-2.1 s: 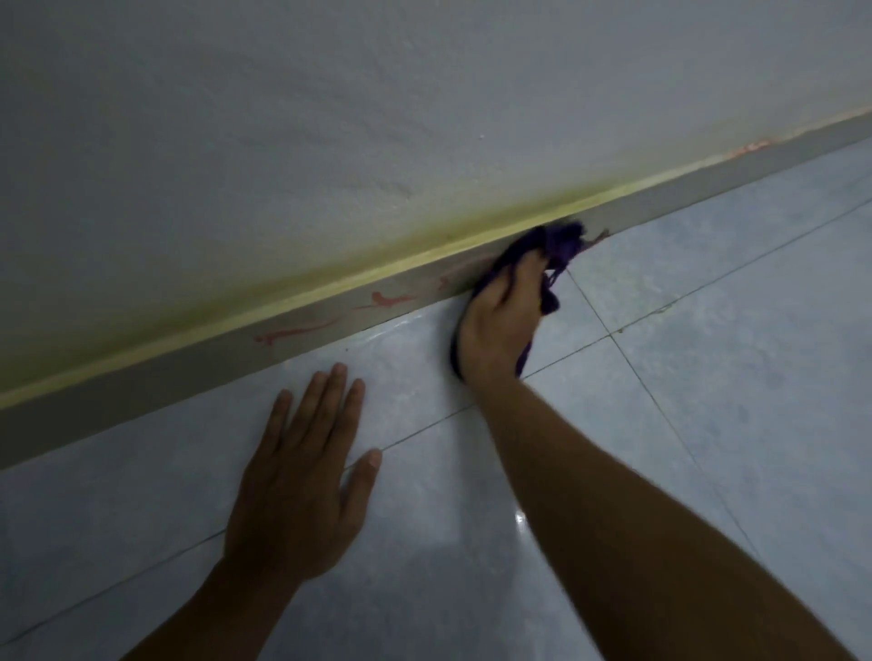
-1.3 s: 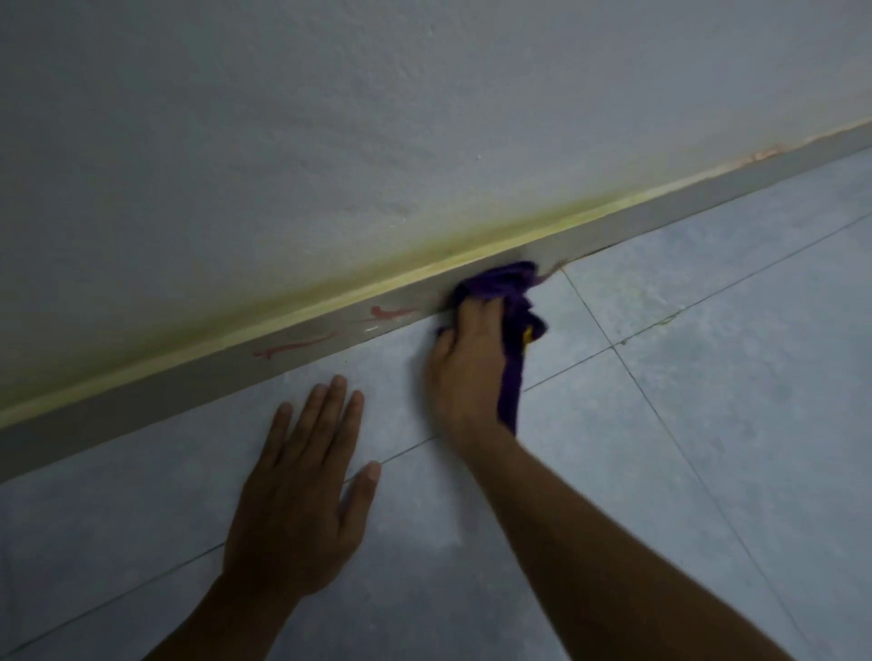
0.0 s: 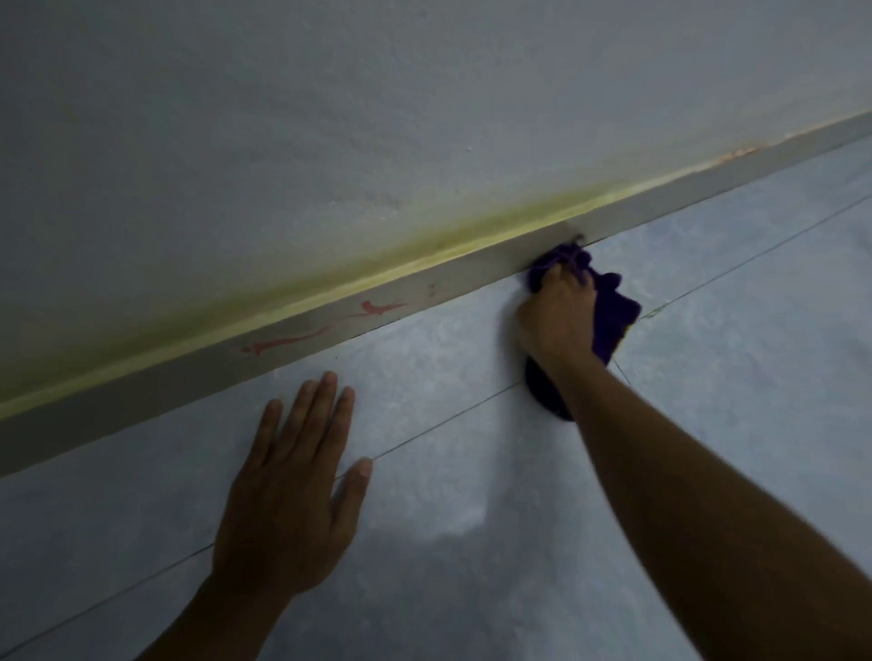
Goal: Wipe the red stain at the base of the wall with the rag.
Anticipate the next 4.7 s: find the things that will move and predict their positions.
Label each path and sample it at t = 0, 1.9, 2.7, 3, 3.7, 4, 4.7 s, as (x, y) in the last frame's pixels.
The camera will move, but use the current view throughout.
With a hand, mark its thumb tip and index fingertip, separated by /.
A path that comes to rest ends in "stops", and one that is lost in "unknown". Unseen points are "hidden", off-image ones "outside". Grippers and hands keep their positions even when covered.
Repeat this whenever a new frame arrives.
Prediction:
purple rag: (589, 313) (295, 396) (389, 353) (494, 307) (387, 386) (297, 411) (347, 354)
left hand: (362, 463)/(343, 393) (255, 510)/(228, 434) (256, 506)/(218, 432) (253, 508)/(216, 433) (217, 539)/(184, 462) (215, 534)/(184, 458) (211, 534)/(181, 459)
right hand: (546, 307)/(551, 290) (248, 420)/(278, 334) (343, 353)/(420, 310) (468, 307)/(510, 286) (362, 391)/(367, 330) (281, 421)/(252, 345) (363, 364)/(372, 324)

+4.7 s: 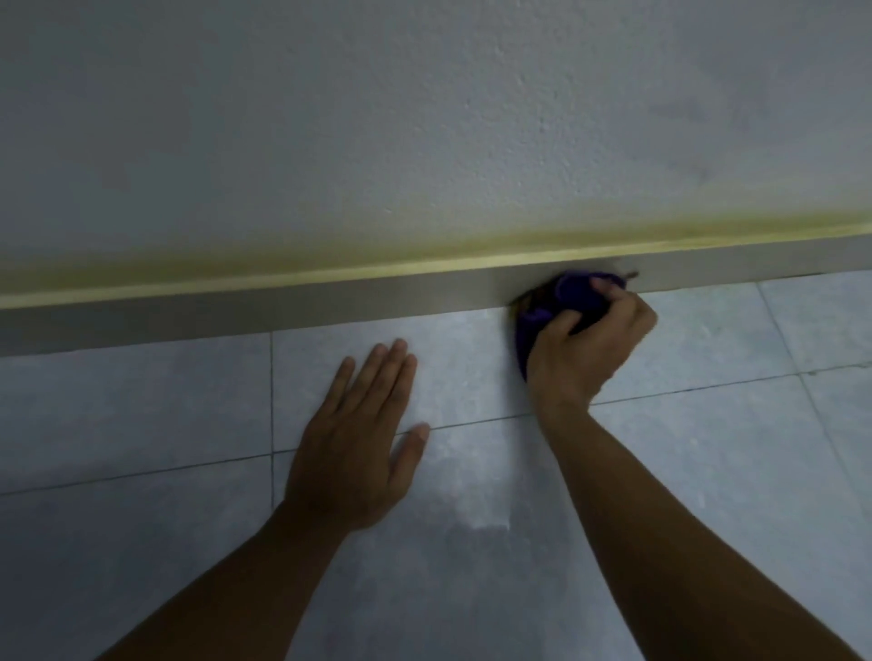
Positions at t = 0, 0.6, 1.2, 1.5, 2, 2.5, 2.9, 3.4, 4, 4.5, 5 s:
purple rag: (561, 311) (660, 338) (589, 345) (632, 351) (695, 341) (575, 375) (794, 356) (713, 361) (604, 369) (672, 383) (797, 339)
left hand: (421, 422)/(407, 357) (419, 422)/(405, 357) (419, 422)/(405, 357) (420, 422)/(406, 357) (421, 421)/(407, 355) (472, 405)/(449, 330) (512, 401)/(484, 338) (510, 399)/(483, 337) (517, 388)/(483, 333) (577, 390)/(547, 333) (574, 390)/(547, 331)
right hand: (576, 323)/(593, 290) (611, 338)/(623, 319) (547, 351)/(551, 327) (557, 342)/(586, 321) (650, 343)/(656, 316) (530, 396)/(528, 347) (739, 343)/(764, 318) (662, 376)/(668, 333) (544, 396)/(544, 342) (617, 380)/(623, 341) (743, 318)/(749, 298)

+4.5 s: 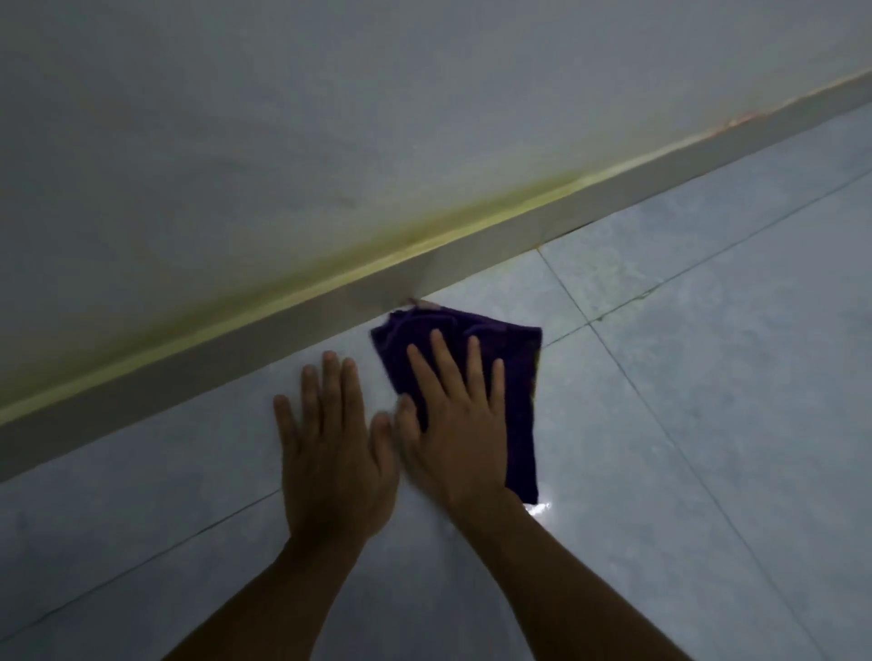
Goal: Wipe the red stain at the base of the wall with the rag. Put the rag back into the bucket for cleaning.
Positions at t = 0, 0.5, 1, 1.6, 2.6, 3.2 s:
purple rag: (466, 377) (571, 296) (573, 331) (486, 343) outside hidden
left hand: (378, 417)/(340, 367) (376, 417)/(340, 366) (376, 418)/(339, 366) (377, 417)/(341, 370) outside unknown
right hand: (410, 395)/(417, 350) (521, 291)/(527, 268) (527, 336)/(532, 302) (419, 355)/(423, 310) outside unknown

